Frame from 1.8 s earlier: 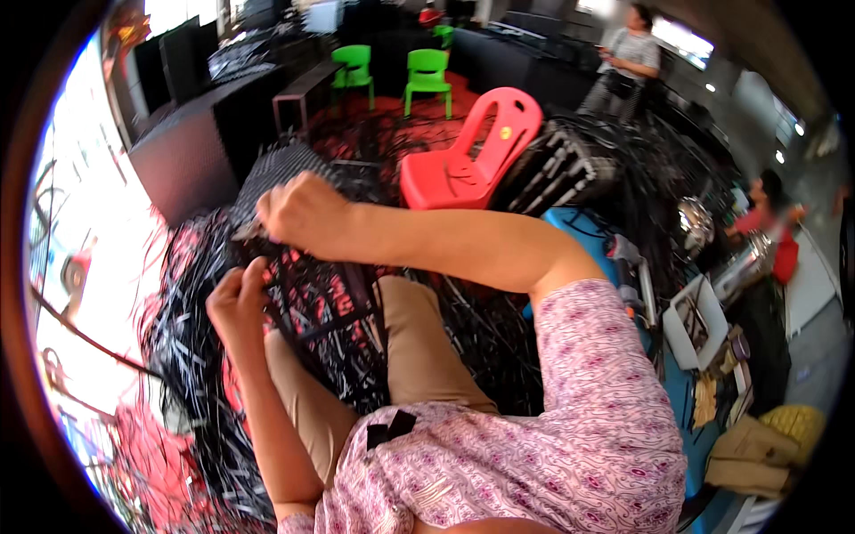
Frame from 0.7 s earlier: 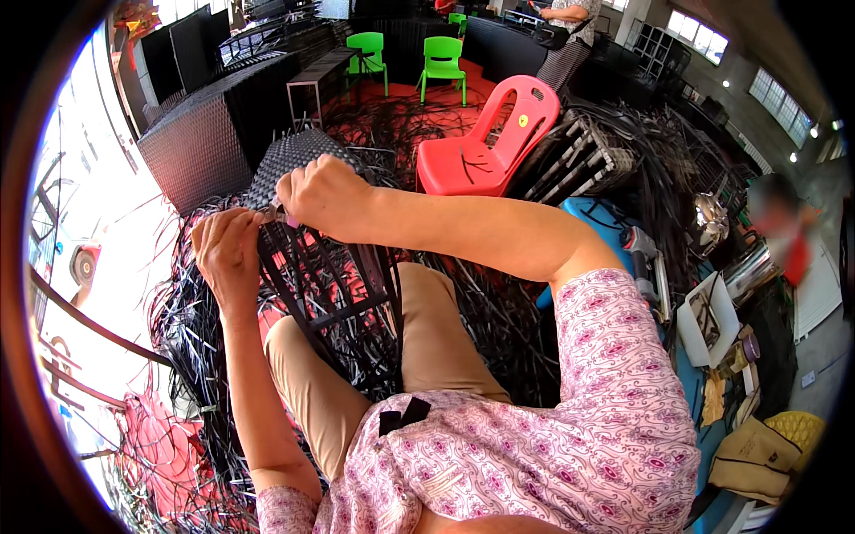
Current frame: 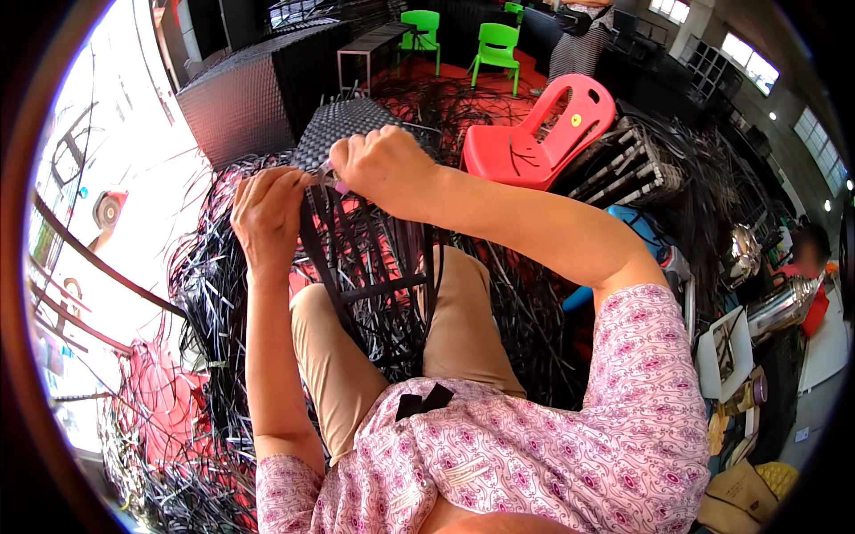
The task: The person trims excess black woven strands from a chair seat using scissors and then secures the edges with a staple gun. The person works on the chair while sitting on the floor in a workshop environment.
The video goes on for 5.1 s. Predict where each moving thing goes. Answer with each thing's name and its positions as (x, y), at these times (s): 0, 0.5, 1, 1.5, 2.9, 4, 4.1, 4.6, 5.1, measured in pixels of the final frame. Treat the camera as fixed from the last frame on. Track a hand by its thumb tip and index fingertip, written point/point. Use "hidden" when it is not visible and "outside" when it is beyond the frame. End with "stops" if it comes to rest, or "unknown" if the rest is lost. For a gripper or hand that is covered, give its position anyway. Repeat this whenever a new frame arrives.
pink-handled scissors: (333, 176) (342, 169) (327, 171) (375, 199) hidden (489, 313) stops
left hand: (300, 178)/(297, 175) (291, 161)/(294, 160) (296, 163)/(291, 169) (253, 161)/(247, 151) (593, 426)/(631, 394) outside outside (432, 332)/(455, 324) (471, 383)/(491, 379)
right hand: (356, 169)/(359, 155) (365, 168)/(358, 142) (355, 163)/(360, 152) (395, 215)/(391, 160) (486, 322)/(505, 280) (476, 333)/(500, 285) (476, 333)/(500, 286) (476, 322)/(505, 276) (470, 333)/(502, 289)

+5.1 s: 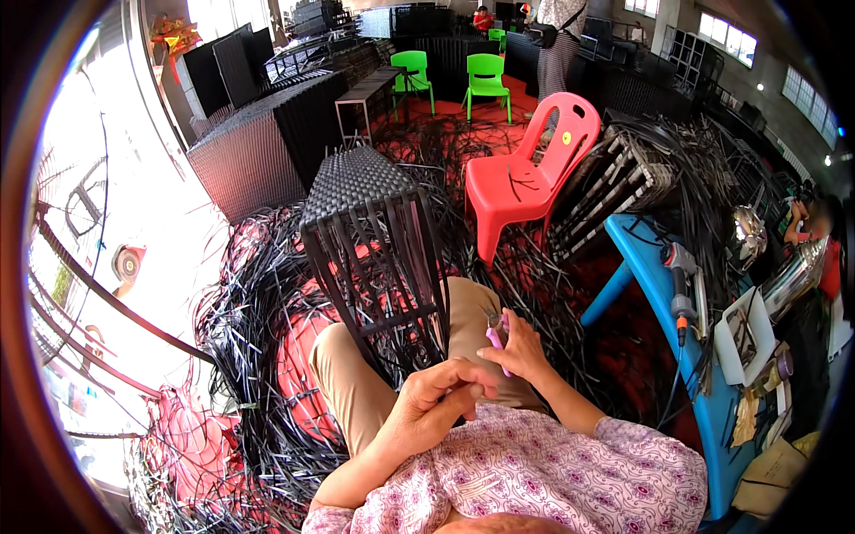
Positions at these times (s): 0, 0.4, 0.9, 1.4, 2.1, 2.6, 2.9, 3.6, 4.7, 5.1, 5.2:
pink-handled scissors: (498, 332) (495, 334) (493, 335) (491, 336) (493, 335) (495, 337) (497, 338) (513, 332) (656, 266) (704, 260) (696, 254)
left hand: (473, 390)/(491, 385) (478, 395)/(497, 389) (474, 393)/(495, 388) (472, 391)/(491, 387) (464, 399)/(466, 417) (469, 405)/(468, 424) (459, 404)/(459, 423) outside unknown
right hand: (483, 355)/(509, 310) (480, 355)/(509, 311) (478, 358)/(503, 317) (479, 360)/(504, 317) (480, 359)/(506, 317) (481, 360)/(508, 316) (483, 359)/(510, 316) (496, 350)/(526, 310) (630, 280)/(667, 262) (690, 253)/(721, 247) (684, 253)/(714, 244)

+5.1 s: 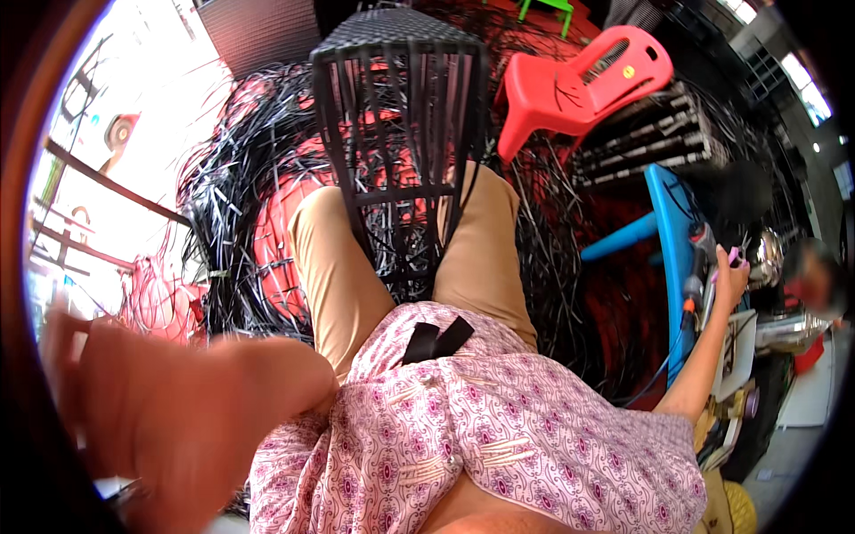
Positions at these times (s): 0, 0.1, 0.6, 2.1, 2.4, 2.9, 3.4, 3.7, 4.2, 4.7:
pink-handled scissors: (728, 259) (724, 250) (735, 249) hidden (717, 287) stops
left hand: (126, 446)/(77, 375) (216, 212)/(204, 142) (413, 11)/outside (463, 40)/(433, 14) (466, 60)/(432, 26) (464, 16)/outside (466, 75)/(441, 41) (479, 288)/(460, 286) (459, 288)/(447, 296) (455, 286)/(446, 292)
right hand: (720, 245)/(746, 257) (715, 241)/(742, 251) (719, 239)/(749, 253) (730, 237)/(752, 245) (654, 181)/(686, 166) (512, 215)/(532, 199) (501, 239)/(517, 225) (474, 249)/(508, 224) (475, 248)/(509, 223) unknown

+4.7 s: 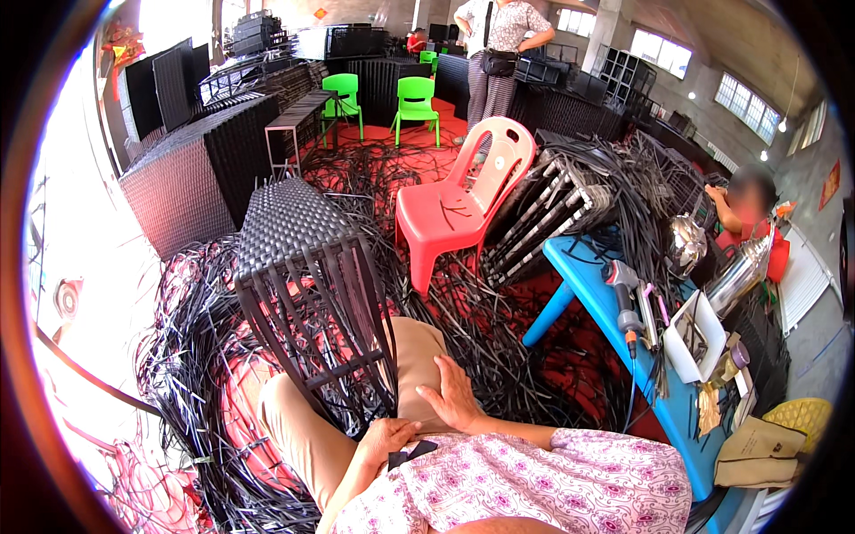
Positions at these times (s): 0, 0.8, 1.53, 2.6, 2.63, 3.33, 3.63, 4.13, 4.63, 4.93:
left hand: (418, 427)/(413, 434) (408, 426)/(402, 438) (412, 431)/(403, 436) (228, 290)/(244, 283) (229, 285)/(247, 277) (221, 275)/(250, 281) (224, 277)/(252, 281) (222, 276)/(252, 278) (220, 277)/(250, 271) (220, 278)/(251, 289)

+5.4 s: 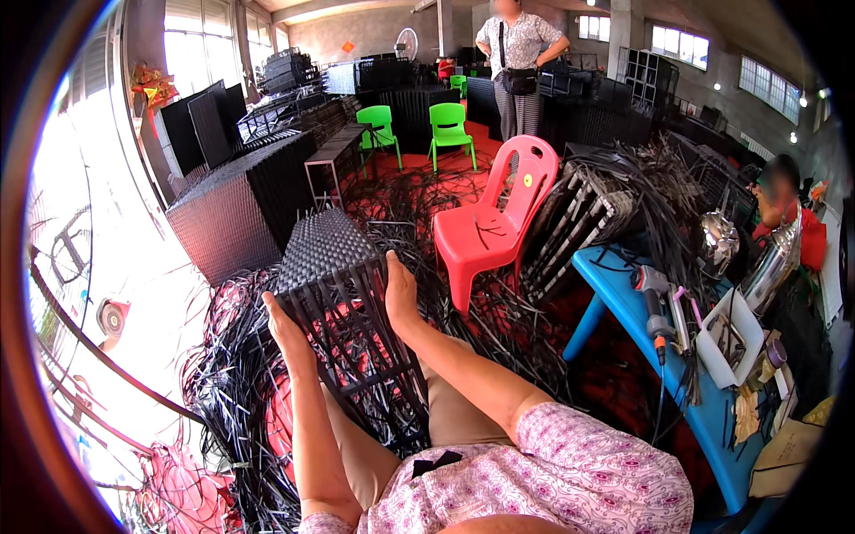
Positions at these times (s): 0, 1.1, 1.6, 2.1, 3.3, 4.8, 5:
black woven chair frame: (345, 303) (358, 340) (359, 346) (362, 348) (367, 349) (359, 327) (358, 331)
left hand: (262, 294)/(292, 287) (331, 431)/(350, 414) (339, 432)/(346, 440) (298, 354)/(295, 352) (324, 268)/(304, 254) (348, 280)/(321, 268) (347, 273)/(321, 264)
right hand: (394, 253)/(379, 278) (443, 379)/(427, 390) (448, 375)/(439, 385) (450, 354)/(450, 363) (340, 317)/(335, 286) (352, 296)/(345, 269) (354, 295)/(350, 265)

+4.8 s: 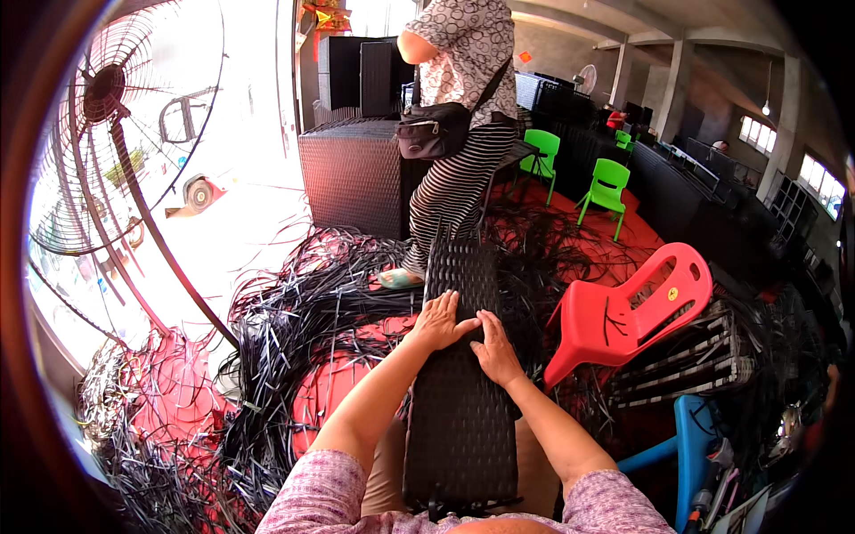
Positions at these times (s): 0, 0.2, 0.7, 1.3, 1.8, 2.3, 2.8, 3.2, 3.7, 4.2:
black woven chair frame: (462, 374) (458, 376) (455, 370) (453, 383) (453, 369) (448, 377) (478, 381) (496, 346) (397, 311) (428, 366)
right hand: (475, 344)/(482, 313) (477, 344)/(489, 312) (478, 338)/(502, 314) (477, 338)/(503, 317) (454, 258)/(466, 241) (447, 235)/(458, 236) (509, 220)/(524, 227) (626, 197)/(619, 211) (590, 366)/(574, 365) (529, 466)/(518, 461)

